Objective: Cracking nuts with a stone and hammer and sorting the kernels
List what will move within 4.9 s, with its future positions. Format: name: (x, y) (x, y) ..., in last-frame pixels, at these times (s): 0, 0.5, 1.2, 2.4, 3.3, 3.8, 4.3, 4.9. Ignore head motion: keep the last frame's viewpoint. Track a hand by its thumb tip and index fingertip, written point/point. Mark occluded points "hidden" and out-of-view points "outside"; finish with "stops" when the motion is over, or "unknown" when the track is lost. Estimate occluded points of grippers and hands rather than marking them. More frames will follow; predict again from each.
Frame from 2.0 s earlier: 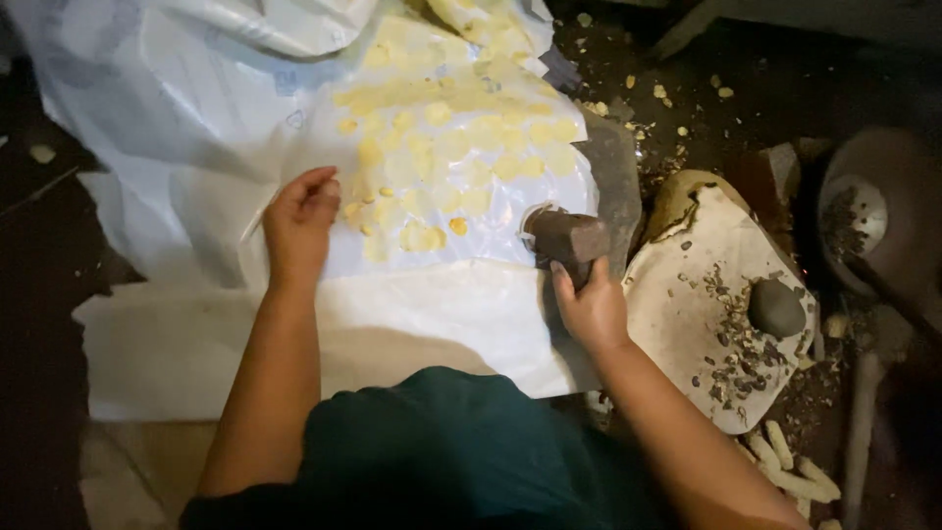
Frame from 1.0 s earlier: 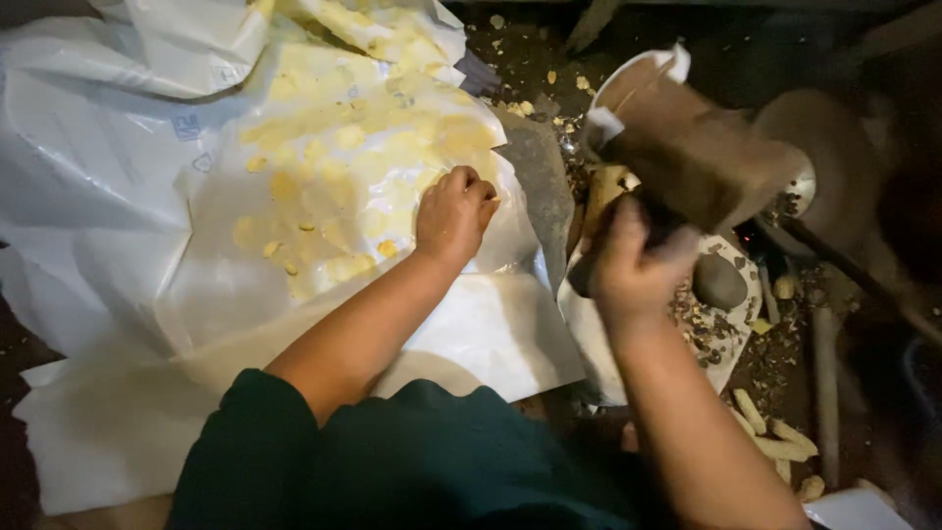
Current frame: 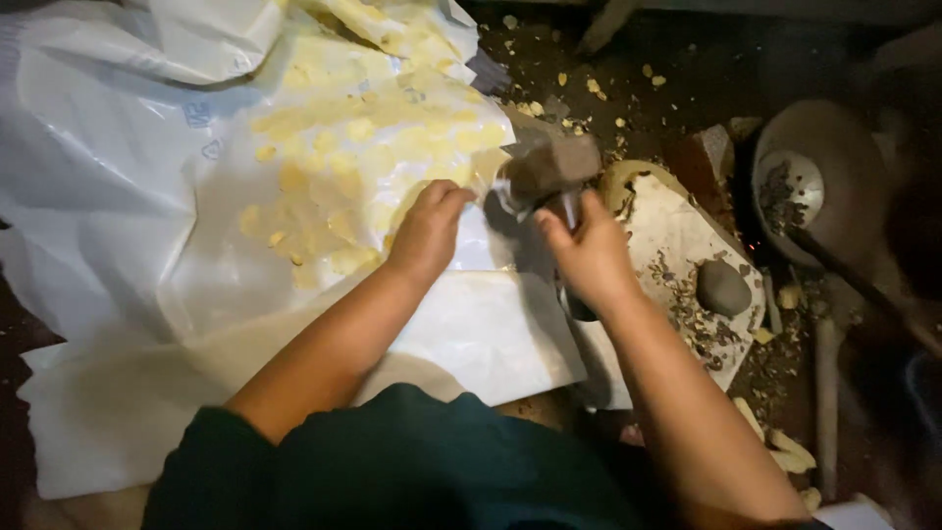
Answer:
hammer with wooden handle: (555, 184) (513, 216) (505, 204) (466, 211) (461, 199) (511, 184) (518, 217) (518, 217)
white plastic sheet with flattened yellow kernels: (287, 221) (287, 221) (287, 221) (283, 234) (280, 225) (294, 195) stops
left hand: (463, 212)/(473, 199) (378, 188)/(386, 172) (309, 259)/(301, 255) (349, 189)/(324, 151) (340, 192)/(295, 146) (381, 230)/(356, 194) (405, 388)/(444, 374) (481, 351)/(490, 301)
right hand: (530, 220)/(560, 216) (506, 246)/(537, 234) (498, 237)/(531, 220) (464, 245)/(491, 231) (457, 231)/(485, 221) (497, 218)/(532, 209) (617, 270)/(642, 262) (632, 354)/(649, 316)

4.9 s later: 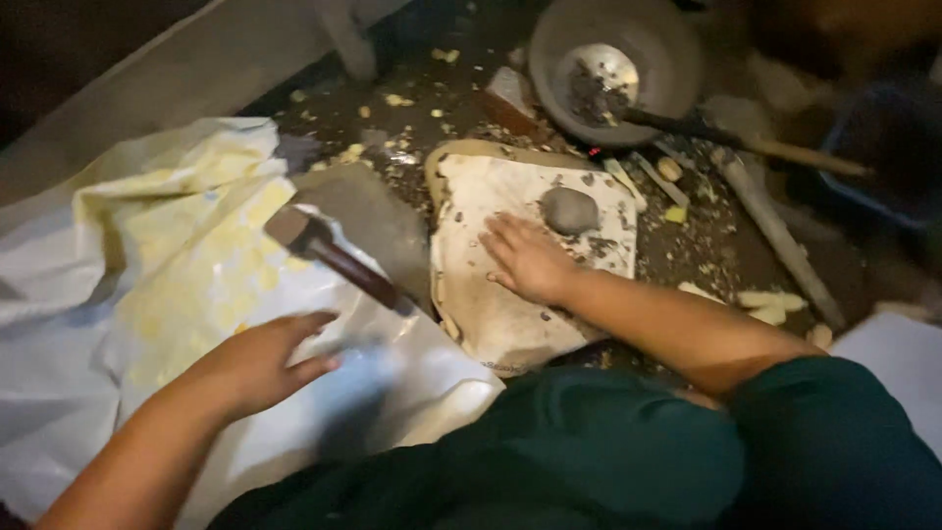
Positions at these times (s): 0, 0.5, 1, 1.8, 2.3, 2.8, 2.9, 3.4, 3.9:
round grey stone: (568, 211) (568, 211) (568, 211) (568, 211) (568, 211) (552, 223) (546, 221) (539, 221) (526, 221)
handful of dark roasted nuts: hidden hidden (592, 73) (590, 85) (508, 243) (501, 239) (509, 240) (498, 226) (500, 235)
left hand: (331, 363)/(330, 318) (546, 241)/(532, 242) (555, 235)/(544, 231) (508, 200)/(522, 198) (506, 248)/(510, 236) (512, 246)/(506, 238) (518, 246)/(509, 238) (494, 244)/(500, 223) (506, 242)/(501, 230)
right hand: (489, 278)/(484, 239) (664, 208)/(674, 212) (589, 95)/(609, 68) (598, 106)/(591, 96) (547, 246)/(540, 229) (553, 235)/(551, 202) (548, 234)/(544, 201) (536, 231)/(537, 203) (532, 233)/(524, 203)

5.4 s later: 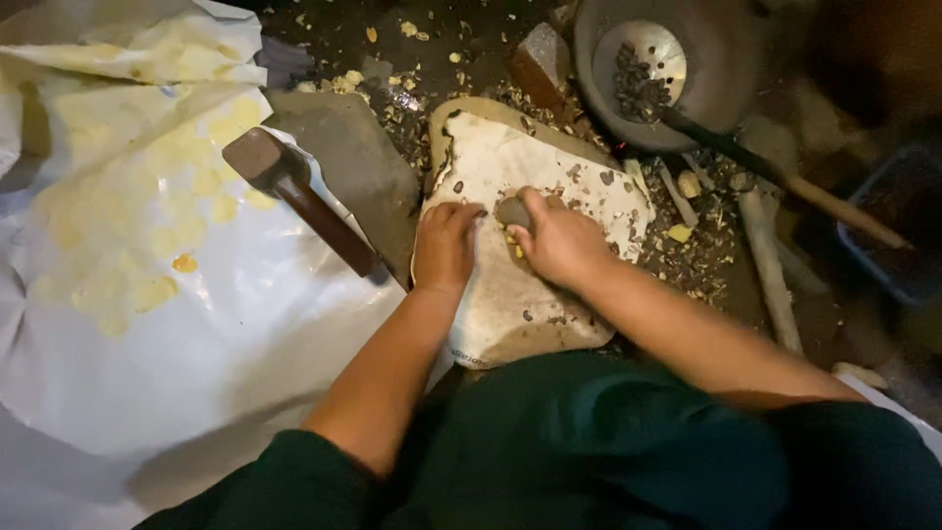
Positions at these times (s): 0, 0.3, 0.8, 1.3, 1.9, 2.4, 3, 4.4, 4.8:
hammer with wooden handle: (291, 191) (291, 191) (291, 191) (291, 191) (291, 191) (291, 191) (284, 163) (262, 240) (253, 233)
round grey stone: (515, 213) (521, 204) (516, 203) (558, 219) (555, 196) stops
handful of yellow kernels: (515, 246) (515, 246) (515, 246) (515, 246) (466, 223) (368, 202) (139, 288) (109, 319) (78, 335)
left hand: (476, 225)/(484, 214) (493, 225)/(490, 212) (485, 229)/(489, 214) (500, 233)/(503, 220) (461, 202)/(487, 191) (379, 137)/(406, 161) (170, 283)/(157, 268) (159, 301)/(146, 297) (82, 317)/(105, 303)
right hand: (516, 234)/(521, 200) (521, 223)/(527, 182) (516, 221)/(526, 189) (542, 246)/(542, 211) (521, 261)/(520, 245) (519, 206)/(513, 177) (272, 205)/(313, 171) (265, 267)/(292, 240) (259, 263)/(287, 237)

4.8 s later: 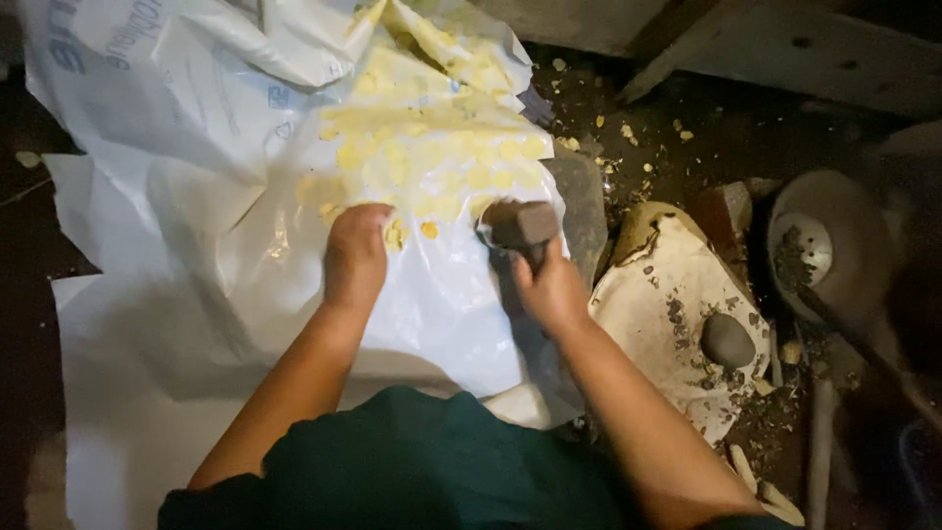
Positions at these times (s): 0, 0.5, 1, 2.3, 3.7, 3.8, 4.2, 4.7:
hammer with wooden handle: (525, 236) (528, 234) (523, 215) (477, 243) (456, 244) (457, 222) (457, 240) (475, 250)
left hand: (379, 216)/(393, 214) (404, 225)/(397, 218) (449, 214)/(458, 204) (403, 241)/(407, 223) (382, 237)/(385, 215) (381, 235)/(385, 214) (379, 233)/(385, 216) (378, 218)/(380, 189)
right hand: (516, 260)/(542, 253) (513, 256)/(544, 253) (517, 256)/(534, 246) (477, 275)/(503, 258) (461, 277)/(484, 262) (460, 258)/(487, 244) (461, 272)/(487, 251) (476, 279)/(502, 262)

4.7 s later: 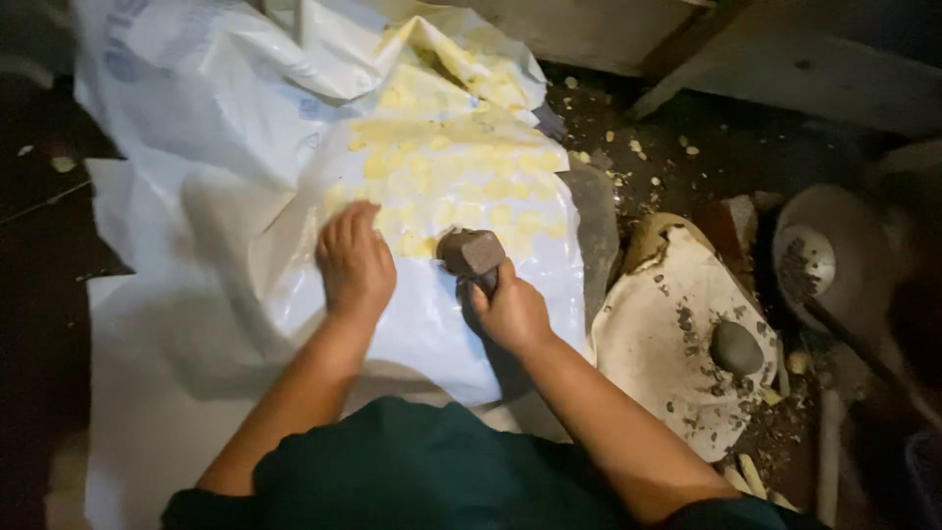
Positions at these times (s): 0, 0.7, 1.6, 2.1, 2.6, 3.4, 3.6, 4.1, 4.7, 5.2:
hammer with wooden handle: (475, 264) (462, 276) (427, 271) stops
round grey stone: (734, 347) (734, 347) (734, 347) (734, 347) (734, 347) (734, 347) (734, 347) (689, 365) stops
white plastic sheet with flattened yellow kernels: (327, 243) (342, 204) (556, 270) stops
long-handled slotted metal ladle: (832, 324) (832, 324) (879, 384) (885, 386) (813, 376) stops
handful of dark roasted nuts: hidden hidden hidden hidden (847, 326) (802, 311) (732, 351) (660, 364) (669, 359) (670, 349)
left hand: (379, 236)/(381, 208) (390, 180)/(381, 140) outside (709, 385)/(711, 337) (712, 454)/(740, 428) (770, 333)/(764, 318) (693, 313)/(709, 328) (657, 369)/(670, 365) (664, 369)/(669, 357) (663, 354)/(672, 347)
right hand: (477, 292)/(501, 275) (474, 300)/(497, 276) (925, 471)/(919, 471) outside/(917, 456) (849, 344)/(855, 335) (808, 310)/(810, 302) (784, 357)/(771, 334) (688, 389)/(701, 357) (710, 384)/(726, 356) (707, 378)/(719, 360)

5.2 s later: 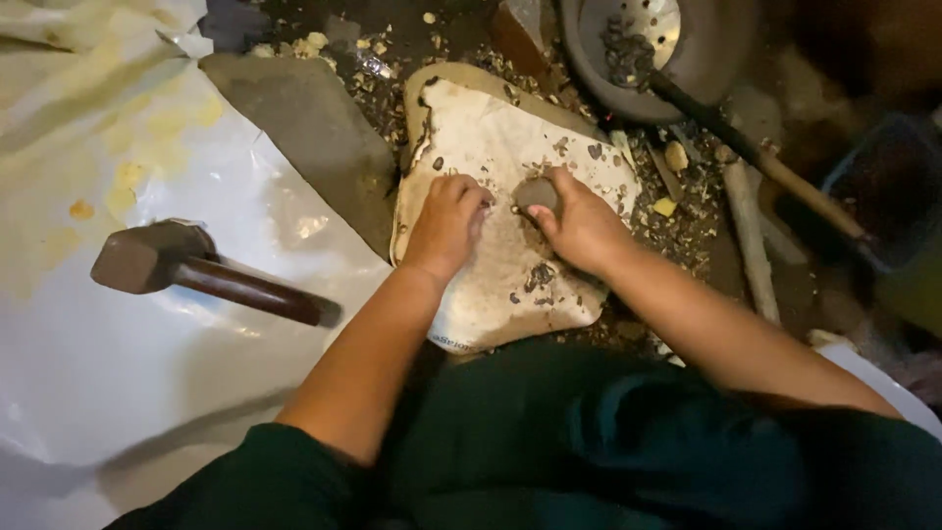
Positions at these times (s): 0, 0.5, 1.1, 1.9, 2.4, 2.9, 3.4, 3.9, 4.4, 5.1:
round grey stone: (537, 197) (514, 193) (508, 201) (489, 204) (504, 200) (492, 188) (508, 201) (494, 180) (502, 195) (491, 199)
handful of dark roasted nuts: (487, 205) (486, 201) (479, 203) (472, 200) (468, 197) (468, 197) (469, 198) (469, 201) (469, 204) (461, 196)
left hand: (483, 215)/(487, 201) (488, 220)/(484, 193) (472, 218)/(479, 199) (468, 219)/(469, 192) (470, 208)/(466, 198) (460, 210)/(465, 190) (473, 209)/(470, 198) (455, 215)/(462, 195) (472, 213)/(467, 206) (466, 208)/(460, 193)
right hand: (536, 214)/(546, 185) (516, 209)/(519, 168) (506, 227)/(507, 191) (494, 223)/(487, 186) (503, 223)/(507, 187) (497, 207)/(495, 166) (511, 219)/(505, 180) (501, 200)/(495, 158) (508, 215)/(504, 176) (487, 226)/(489, 192)

